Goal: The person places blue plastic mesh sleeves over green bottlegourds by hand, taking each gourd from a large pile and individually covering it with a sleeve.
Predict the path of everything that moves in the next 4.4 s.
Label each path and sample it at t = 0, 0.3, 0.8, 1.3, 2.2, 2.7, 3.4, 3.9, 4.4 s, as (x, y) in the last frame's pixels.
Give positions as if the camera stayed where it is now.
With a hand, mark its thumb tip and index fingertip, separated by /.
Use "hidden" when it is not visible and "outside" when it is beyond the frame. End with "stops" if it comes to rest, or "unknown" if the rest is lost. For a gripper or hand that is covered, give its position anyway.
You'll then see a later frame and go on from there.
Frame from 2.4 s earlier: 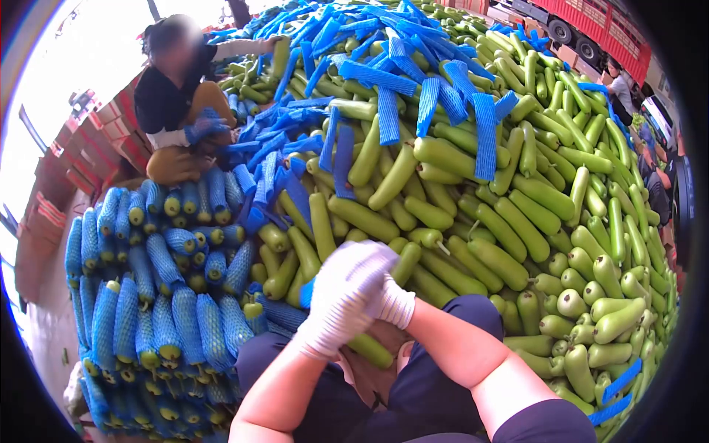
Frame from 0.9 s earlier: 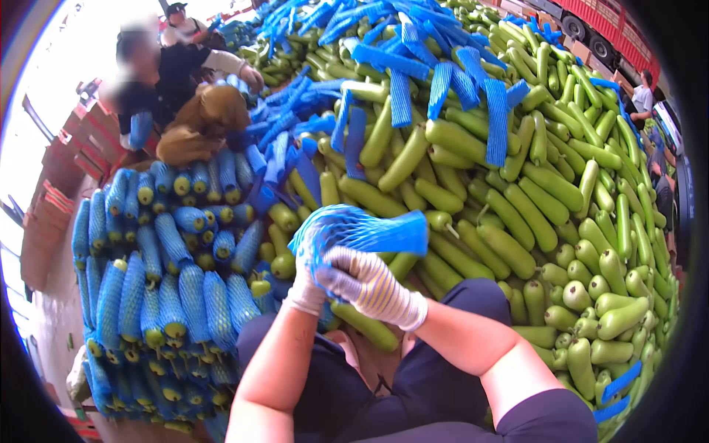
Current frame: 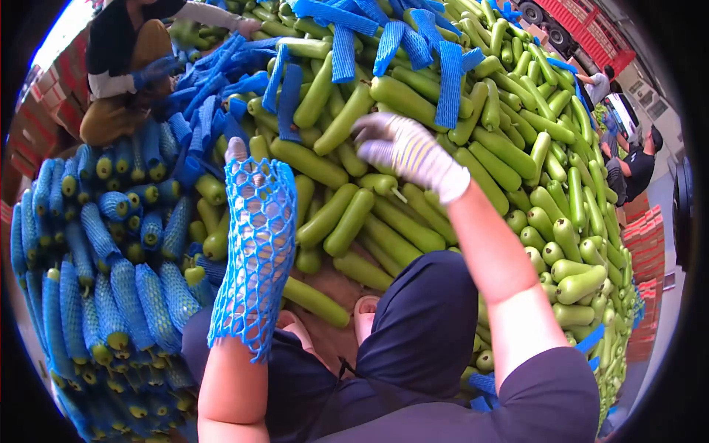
blue mesh sleeve: (255, 255) (273, 250) (281, 238) (233, 281) (255, 257) (297, 251) (308, 205) (274, 248) (156, 437)
green bottle gourd: (408, 102) (399, 95) (389, 117) (327, 180) (272, 156) (317, 212) (315, 201) (271, 248) (152, 440)
left hand: (294, 211)/(272, 174) (315, 186)/(295, 163) (302, 182)/(305, 176) (304, 258)/(293, 209) (293, 189)/(268, 166) (326, 244)/(323, 217) (315, 284)/(295, 236) (249, 230)/(256, 206) (145, 442)/(144, 416)
right hand: (361, 157)/(353, 134) (407, 112)/(411, 79) (392, 133)/(377, 100) (334, 209)/(285, 175) (297, 205)/(287, 211) (325, 150)/(323, 156) (349, 149)/(309, 153) (337, 167)/(282, 185) (336, 175)/(291, 195)

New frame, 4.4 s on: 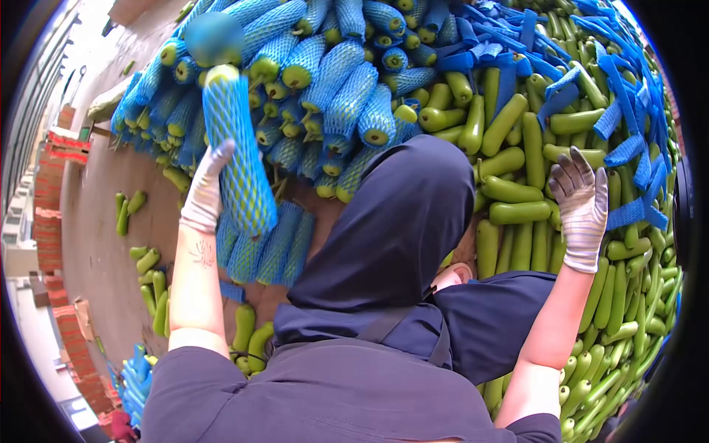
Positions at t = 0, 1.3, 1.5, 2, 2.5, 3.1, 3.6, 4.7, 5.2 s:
blue mesh sleeve: (238, 155) (218, 208) (209, 202) (206, 197) (212, 194) (193, 205) (196, 209) (215, 201) (328, 217)
green bottle gourd: (237, 150) (217, 211) (208, 204) (208, 195) (213, 192) (193, 205) (196, 209) (215, 201) (328, 217)
left hand: (229, 143)/(247, 135) (198, 216)/(211, 212) (202, 206)/(210, 204) (209, 214)/(188, 197) (207, 206)/(203, 178) (219, 204)/(210, 182) (225, 204)/(211, 181) (219, 207)/(197, 193) (415, 23)/outside
right hand: (601, 170)/(573, 150) (531, 182)/(526, 181) (526, 185)/(523, 186) (523, 206)/(524, 206) (517, 225)/(518, 224) (507, 222)/(509, 218) (500, 214)/(499, 208) (499, 222)/(504, 213) (463, 208)/(470, 199)

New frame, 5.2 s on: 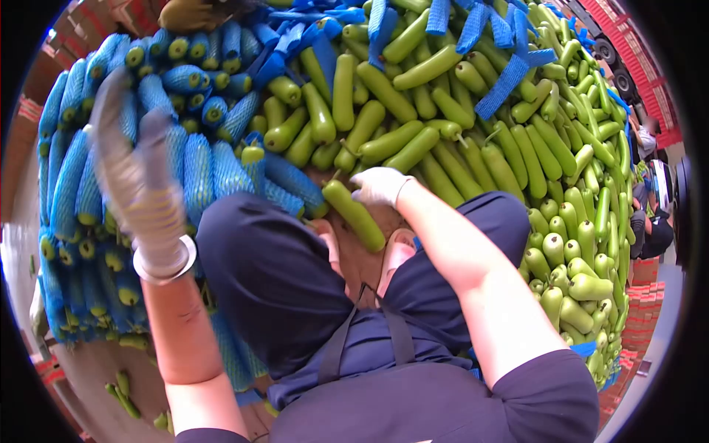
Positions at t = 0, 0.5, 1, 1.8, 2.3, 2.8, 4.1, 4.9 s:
blue mesh sleeve: (472, 29) (472, 29) (409, 16) (410, 71) (434, 46) (418, 65) (294, 102) (361, 111)
green bottle gourd: (353, 215) (353, 215) (353, 215) (353, 215) (353, 215) (353, 215) (352, 213) (473, 69)
left hand: (159, 114)/(132, 83) (378, 83)/(367, 68) (394, 58)/(376, 40) (368, 65)/(373, 58) (414, 84)/(420, 67) (376, 71)/(384, 65) (314, 104)/(321, 75) (382, 129)/(406, 119)
right hand: (354, 198)/(356, 183) (434, 66)/(449, 48) (424, 63)/(421, 44) (425, 83)/(418, 82) (418, 63)/(416, 59) (395, 84)/(392, 78) (360, 219)/(370, 196) (492, 71)/(449, 67)

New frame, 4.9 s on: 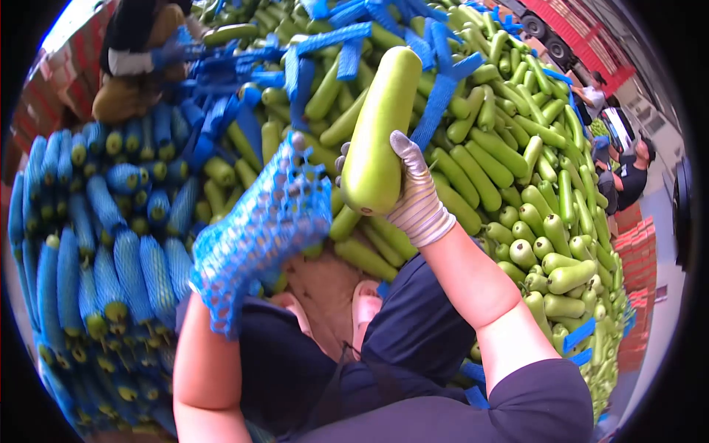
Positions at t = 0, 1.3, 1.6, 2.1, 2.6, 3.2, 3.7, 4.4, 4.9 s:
blue mesh sleeve: (264, 230) (275, 221) (263, 226) (254, 228) (255, 226) (289, 218) (293, 217) (281, 182) (308, 186)
green bottle gourd: (380, 131) (368, 131) (341, 117) (318, 118) (294, 116) (324, 155) (320, 171) (298, 162) (307, 176)
left hand: (296, 230)/(317, 213) (333, 201)/(323, 146) (321, 182)/(312, 163) (313, 184)/(296, 166) (295, 184)/(292, 155) (335, 199)/(326, 170) (305, 233)/(309, 216) (296, 231)/(287, 199) (226, 176)/(229, 171)
right hand: (399, 132)/(355, 135) (354, 143)/(336, 136) (322, 158)/(314, 146) (326, 168)/(307, 152) (313, 182)/(300, 186) (329, 138)/(324, 134) (343, 128)/(338, 125) (347, 130)/(336, 124) (317, 160)/(289, 164)

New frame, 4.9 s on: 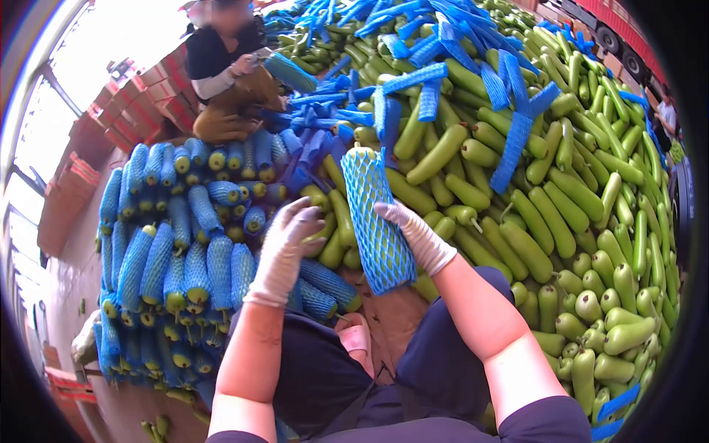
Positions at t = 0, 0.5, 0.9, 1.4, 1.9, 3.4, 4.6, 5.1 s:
blue mesh sleeve: (377, 224) (227, 332) (257, 422) (223, 401) (250, 413) hidden hidden hidden
green bottle gourd: (374, 216) (225, 329) (256, 419) (223, 401) (250, 413) hidden hidden hidden
blue mesh sleeve: (511, 152) (511, 152) (511, 152) (511, 152) (511, 152) (388, 191) (419, 181) (402, 192)
left hand: (305, 211)/(312, 205) (176, 322)/(230, 292) (240, 411)/(240, 403) (230, 407)/(207, 401) (192, 324)/(176, 309) (386, 215)/(385, 196) (381, 212)/(386, 206) (386, 208)/(393, 197)
right hand: (380, 204)/(362, 204) (417, 176)/(379, 183) (399, 223)/(384, 216) (369, 260)/(368, 243) (373, 257)/(376, 237) (373, 233)/(390, 185) (391, 218)/(394, 214) (399, 195)/(395, 194)

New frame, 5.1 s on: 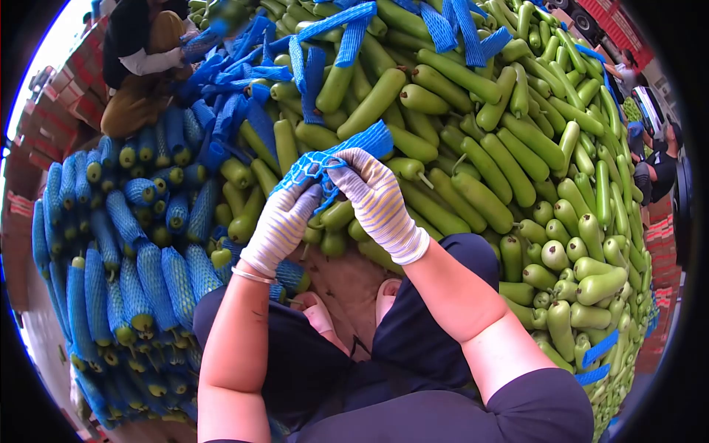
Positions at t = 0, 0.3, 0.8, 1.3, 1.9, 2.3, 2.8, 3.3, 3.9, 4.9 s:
blue mesh sleeve: (336, 162) (334, 211) (292, 212) (256, 223) (282, 243) (285, 232) (281, 254) (268, 242) (348, 190) (324, 155)
green bottle gourd: (372, 103) (372, 103) (372, 103) (372, 103) (363, 108) (320, 101) (371, 103) (494, 88) hidden outside
left hand: (317, 185)/(324, 168) (332, 217)/(341, 190) (308, 185)/(304, 148) (274, 165)/(278, 140) (330, 214)/(305, 168) (332, 193)/(307, 145) (315, 217)/(305, 174) (316, 194)/(314, 163) (419, 181)/(412, 156) (365, 159)/(365, 146)
right hand: (332, 169)/(326, 167) (287, 271)/(287, 270) (277, 311)/(268, 300) (334, 184)/(327, 191) (343, 115)/(352, 122) (322, 153)/(301, 154) (340, 208)/(316, 165) (470, 145)/(437, 93) unknown

